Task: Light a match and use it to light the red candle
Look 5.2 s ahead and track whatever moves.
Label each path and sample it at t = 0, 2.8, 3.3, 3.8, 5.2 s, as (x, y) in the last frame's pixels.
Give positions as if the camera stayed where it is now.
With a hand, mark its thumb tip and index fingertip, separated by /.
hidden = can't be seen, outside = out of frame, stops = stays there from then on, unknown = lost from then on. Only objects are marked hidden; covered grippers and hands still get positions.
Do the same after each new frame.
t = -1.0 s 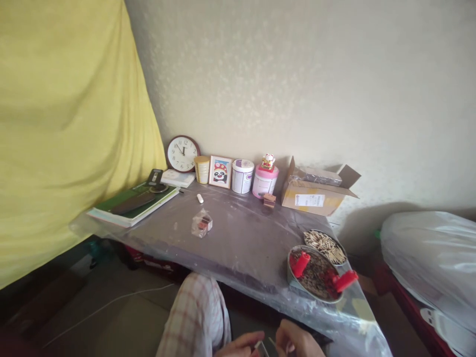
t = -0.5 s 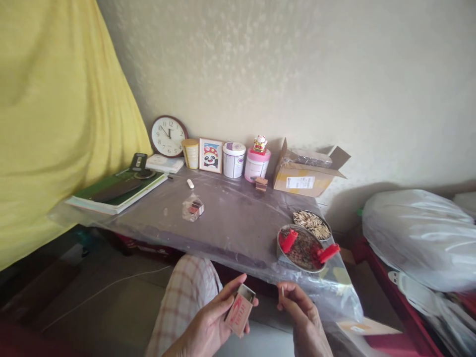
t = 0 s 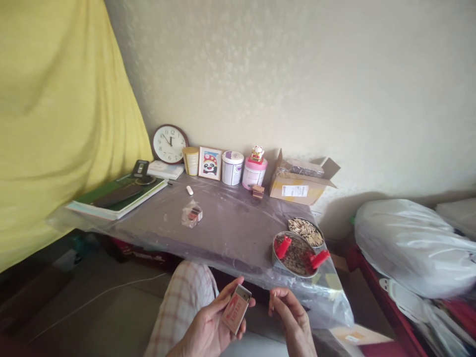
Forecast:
small cardboard matchbox: (236, 308) (256, 297) (253, 295) (250, 293) (257, 292)
wooden matchstick: (273, 300) hidden hidden hidden (267, 292)
left hand: (231, 294)/(242, 279) (254, 306)/(255, 285) unknown

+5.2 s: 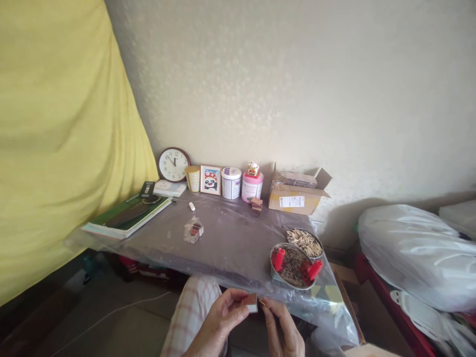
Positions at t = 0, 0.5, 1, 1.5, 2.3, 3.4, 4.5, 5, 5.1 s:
small cardboard matchbox: (250, 302) (250, 302) (253, 301) (254, 300) (252, 291) stops
wooden matchstick: (260, 302) (260, 301) (262, 302) (263, 301) (273, 311) (263, 296) (266, 297) (280, 287) (284, 285)
left hand: (247, 307)/(249, 298) (249, 306)/(250, 298) (250, 304)/(253, 297) (251, 303)/(255, 298) (250, 291)/(253, 290) (251, 298)/(254, 292) (249, 292)/(254, 291) stops
right hand: (266, 313)/(263, 304) (266, 313)/(263, 305) (267, 313)/(264, 306) (269, 313)/(265, 305) (275, 315)/(270, 308) (269, 312)/(265, 305) (276, 307)/(272, 304) (286, 297)/(282, 292) (293, 296)/(291, 293)

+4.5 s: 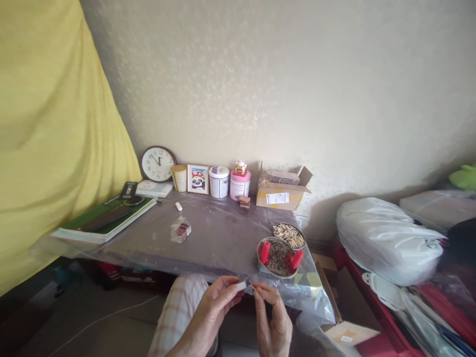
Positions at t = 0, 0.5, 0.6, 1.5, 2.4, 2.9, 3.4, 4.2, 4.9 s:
small cardboard matchbox: (241, 285) (239, 283) (239, 285) (229, 285) stops
wooden matchstick: (251, 286) (265, 276) (268, 274) (281, 263) (275, 250) (273, 246) stops
left hand: (236, 283)/(240, 282) (236, 282)/(241, 281) (234, 283)/(239, 282) (225, 284)/(229, 283) (223, 282)/(228, 281) stops
right hand: (261, 294)/(257, 291) (270, 284)/(267, 280) (276, 283)/(274, 281) (288, 269)/(285, 269) (282, 255)/(280, 254) (280, 250)/(279, 251) stops

